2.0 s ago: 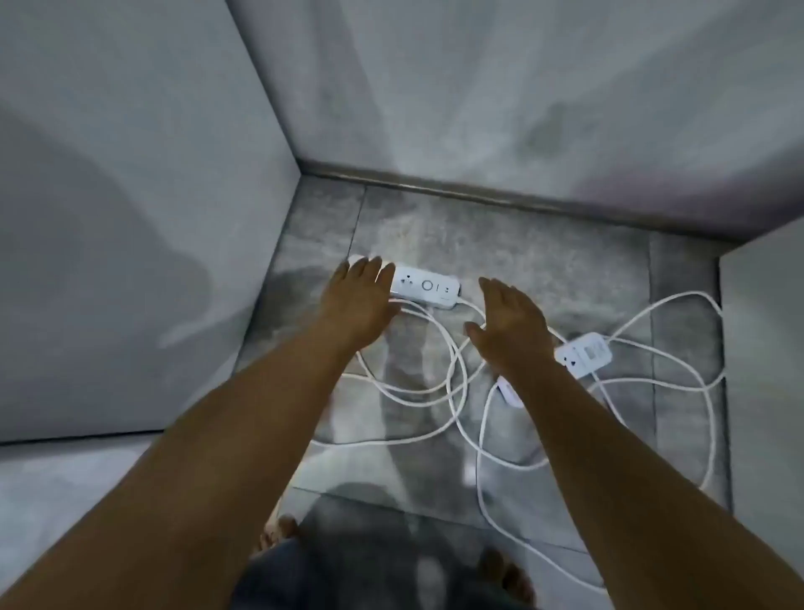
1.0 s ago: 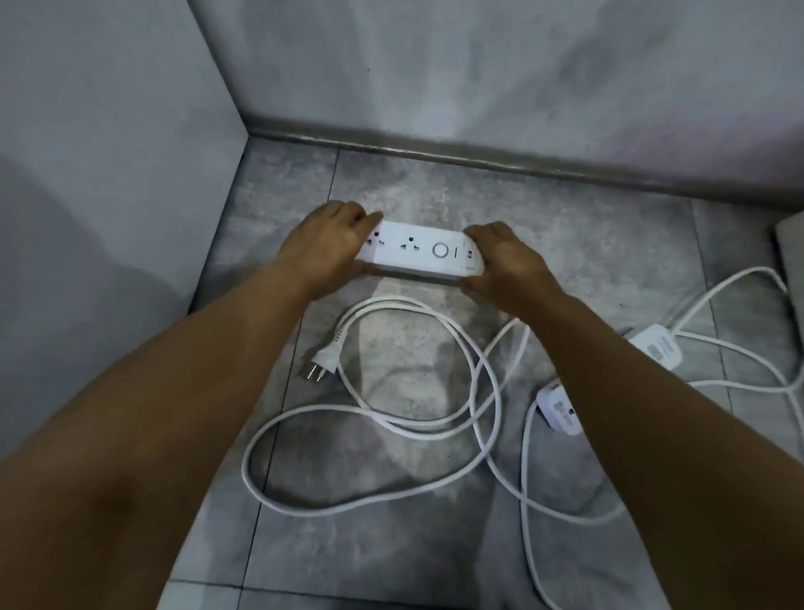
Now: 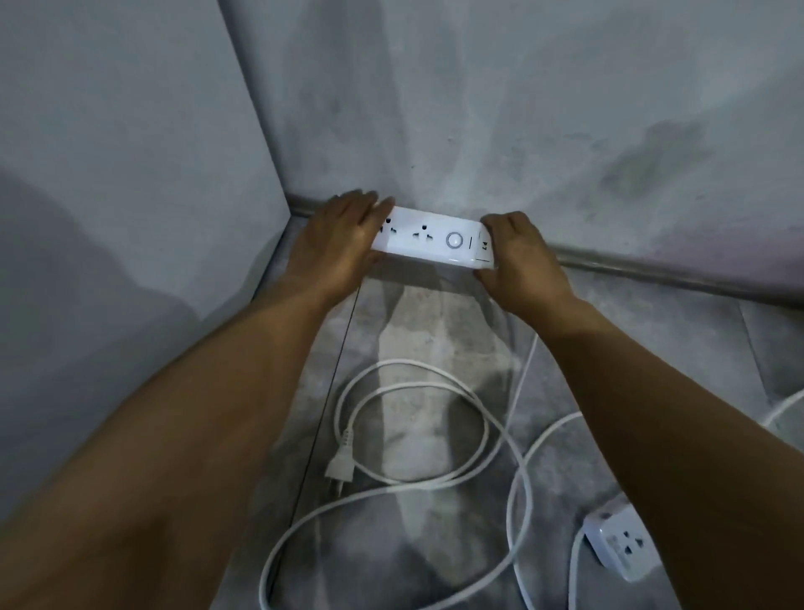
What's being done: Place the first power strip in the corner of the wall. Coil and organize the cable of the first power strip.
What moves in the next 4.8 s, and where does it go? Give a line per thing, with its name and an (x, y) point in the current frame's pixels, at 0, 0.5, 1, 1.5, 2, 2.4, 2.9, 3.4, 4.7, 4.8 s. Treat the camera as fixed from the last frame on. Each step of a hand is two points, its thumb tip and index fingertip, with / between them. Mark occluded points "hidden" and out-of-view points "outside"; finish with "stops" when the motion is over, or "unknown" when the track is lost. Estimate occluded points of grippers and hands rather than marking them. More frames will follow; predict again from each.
white power strip with round button: (421, 236) (381, 224) (386, 232) stops
white power cable with plug: (412, 453) (412, 453) (412, 453) (412, 453) (412, 453) (402, 388) (426, 362) (431, 369) (439, 326) (437, 326)
left hand: (371, 258)/(381, 201) (353, 262)/(359, 223) (372, 263)/(365, 222) (390, 267)/(384, 230) (346, 387)/(329, 361) (348, 430)/(333, 405) (412, 362)/(420, 379) (384, 356)/(401, 374) (393, 321)/(424, 335) (390, 316)/(416, 334)
right hand: (480, 267)/(485, 224) (444, 246)/(442, 214) (452, 260)/(450, 247) (447, 283)/(451, 250) (439, 399)/(438, 373) (442, 427)/(440, 399) (484, 365)/(498, 343) (429, 351)/(427, 369) (429, 388)/(421, 390) (443, 374)/(464, 378)

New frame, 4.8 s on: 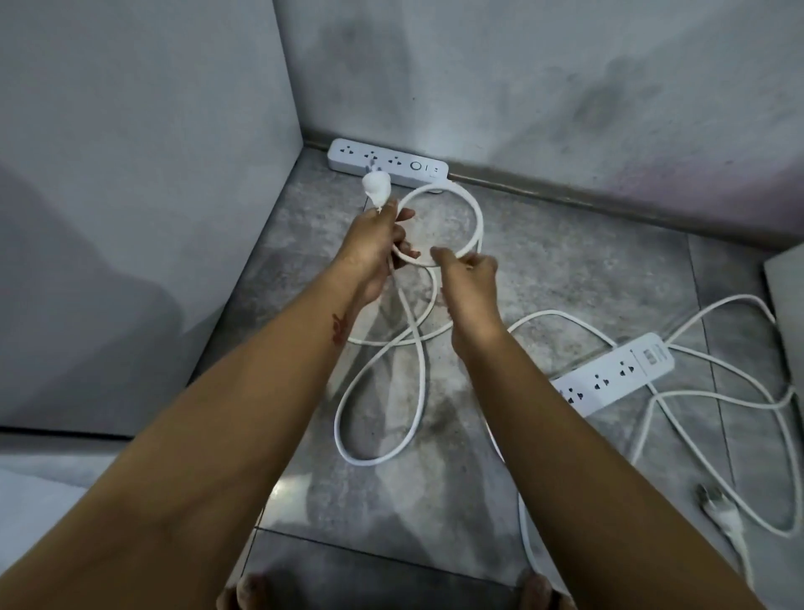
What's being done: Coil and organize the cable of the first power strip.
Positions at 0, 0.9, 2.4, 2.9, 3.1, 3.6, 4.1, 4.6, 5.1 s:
white power cable with plug: (430, 258) (431, 282) (437, 274) (441, 272) (446, 271) (476, 225) (445, 226) (419, 250) (428, 298)
left hand: (393, 203)/(413, 217) (438, 213)/(437, 255) (427, 238)/(439, 250) (434, 246)/(440, 260) (443, 244)/(447, 263) (423, 264)/(442, 318) (410, 222)/(453, 253) (388, 229)/(404, 234) (420, 224)/(427, 253)
right hand: (433, 246)/(450, 257) (455, 258)/(466, 259) (470, 260)/(458, 257) (468, 227)/(459, 248) (467, 221)/(459, 246) (532, 197)/(513, 212) (477, 235)/(440, 254) (449, 251)/(480, 235) (431, 276)/(454, 262)

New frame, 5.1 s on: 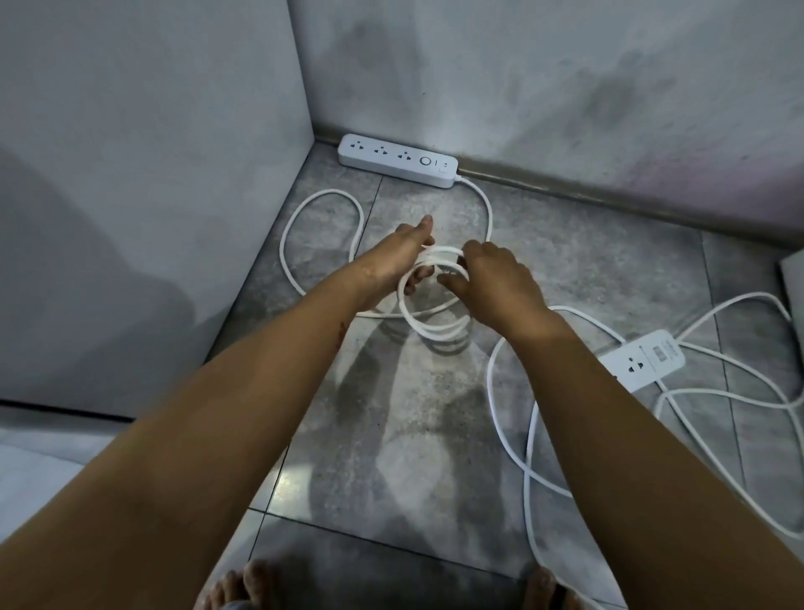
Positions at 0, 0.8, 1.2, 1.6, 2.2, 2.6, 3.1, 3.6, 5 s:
white power cable with plug: (436, 292) (478, 222) (470, 227) (448, 255) (449, 254) (441, 243) (440, 234) (448, 238) (452, 267)
left hand: (428, 217)/(436, 246) (433, 182)/(425, 218) (431, 193)/(462, 214) (437, 205)/(431, 218) (433, 209)/(436, 240) (409, 196)/(417, 223) (403, 188)/(412, 216) (411, 197)/(420, 226) (453, 210)/(451, 242)
right hand: (439, 269)/(462, 255) (507, 215)/(521, 227) (493, 228)/(504, 241) (459, 242)/(471, 237) (474, 235)/(477, 242) (477, 230)/(449, 256) (484, 237)/(480, 243) (496, 207)/(494, 219) (462, 236)/(468, 240)

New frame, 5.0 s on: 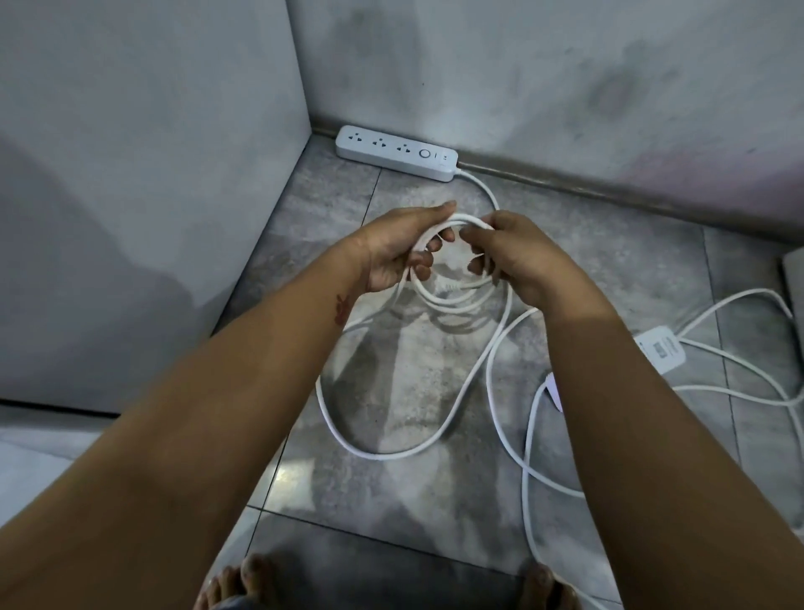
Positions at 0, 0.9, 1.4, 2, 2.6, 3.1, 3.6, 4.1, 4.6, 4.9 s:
white power cable with plug: (452, 262) (474, 212) (441, 240) (444, 273) (446, 237) (460, 250) (448, 265) (477, 222) (441, 223) (431, 242)
left hand: (454, 204)/(451, 236) (422, 206)/(456, 233) (411, 200)/(431, 224) (435, 208)/(439, 254) (407, 195)/(427, 222) (428, 202)/(447, 234) (435, 205)/(446, 233) (419, 216)/(432, 265) (397, 193)/(424, 220) (406, 193)/(413, 213)
right hand: (463, 230)/(468, 234) (495, 223)/(487, 223) (453, 235)/(496, 221) (461, 254)/(474, 248) (456, 246)/(464, 252) (484, 230)/(473, 233) (457, 238)/(454, 239) (504, 217)/(504, 214) (447, 248)/(433, 252) (437, 246)/(481, 229)

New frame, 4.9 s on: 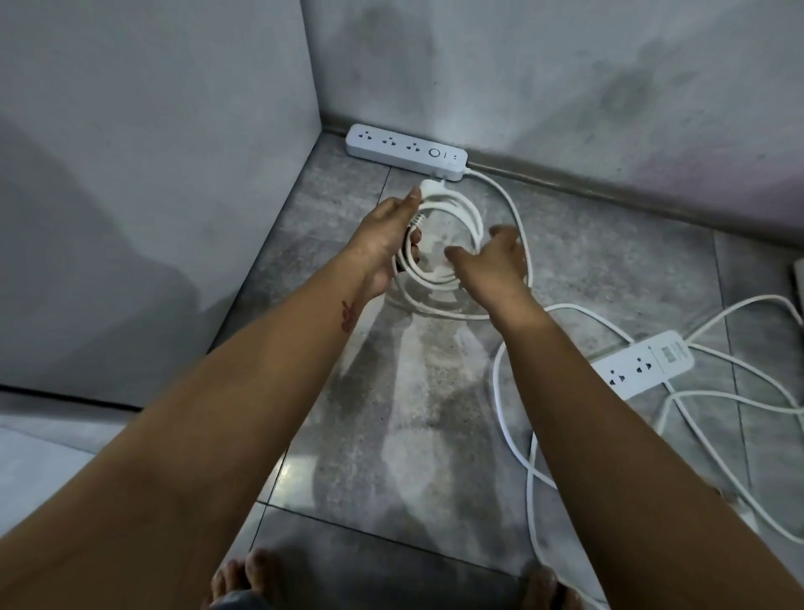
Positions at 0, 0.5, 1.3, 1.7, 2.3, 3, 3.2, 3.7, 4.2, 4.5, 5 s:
white power cable with plug: (441, 241) (450, 271) (468, 252) (462, 243) (466, 240) (472, 237) (474, 234) (486, 210) (484, 208) (477, 210) (469, 212)
left hand: (417, 192)/(423, 211) (445, 210)/(450, 236) (450, 197)/(456, 242) (452, 200)/(449, 226) (463, 179)/(465, 208) (453, 185)/(463, 205) (455, 174)/(473, 214) (433, 204)/(467, 266) (436, 191)/(488, 240) (451, 196)/(469, 223) (445, 205)/(447, 201)
right hand: (446, 245)/(491, 229) (469, 247)/(460, 213) (490, 229)/(513, 222) (478, 231)/(501, 234) (479, 216)/(488, 222) (477, 213)/(488, 214) (487, 200)/(500, 208) (516, 193)/(527, 197) (491, 215)/(490, 227) (462, 230)/(450, 231) (466, 236)/(494, 245)

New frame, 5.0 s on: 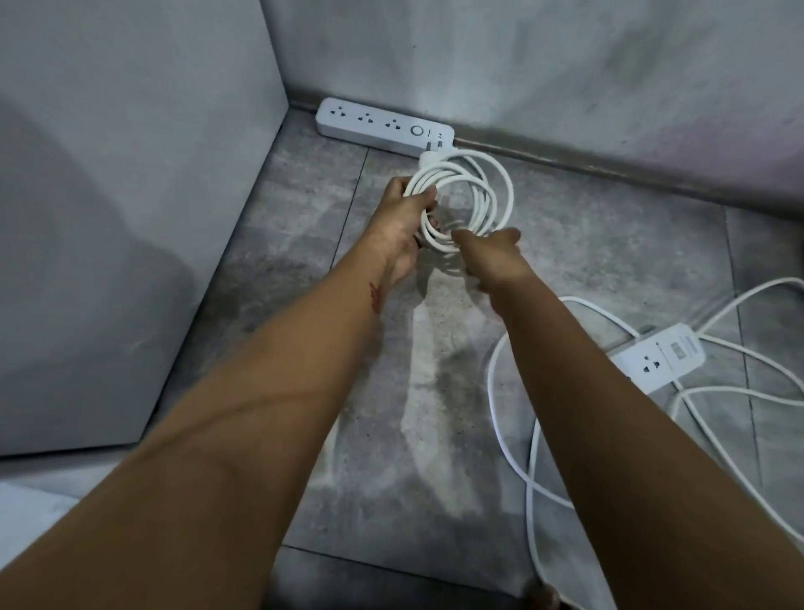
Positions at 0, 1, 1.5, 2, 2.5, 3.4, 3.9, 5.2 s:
white power cable with plug: (457, 201) (474, 215) (478, 198) (469, 183) (472, 188) (470, 166) (477, 144) (467, 143)
left hand: (429, 194)/(431, 189) (471, 155)/(464, 181) (447, 148)/(457, 183) (444, 130)/(450, 163) (470, 128)/(463, 163) (418, 115)/(414, 118) (403, 147)/(393, 123) (405, 147)/(392, 123)
right hand: (454, 230)/(486, 236) (491, 203)/(514, 197) (483, 195)/(495, 216) (456, 184)/(491, 195) (493, 165)/(504, 171) (482, 180)/(477, 189) (495, 151)/(495, 159) (440, 150)/(454, 138)

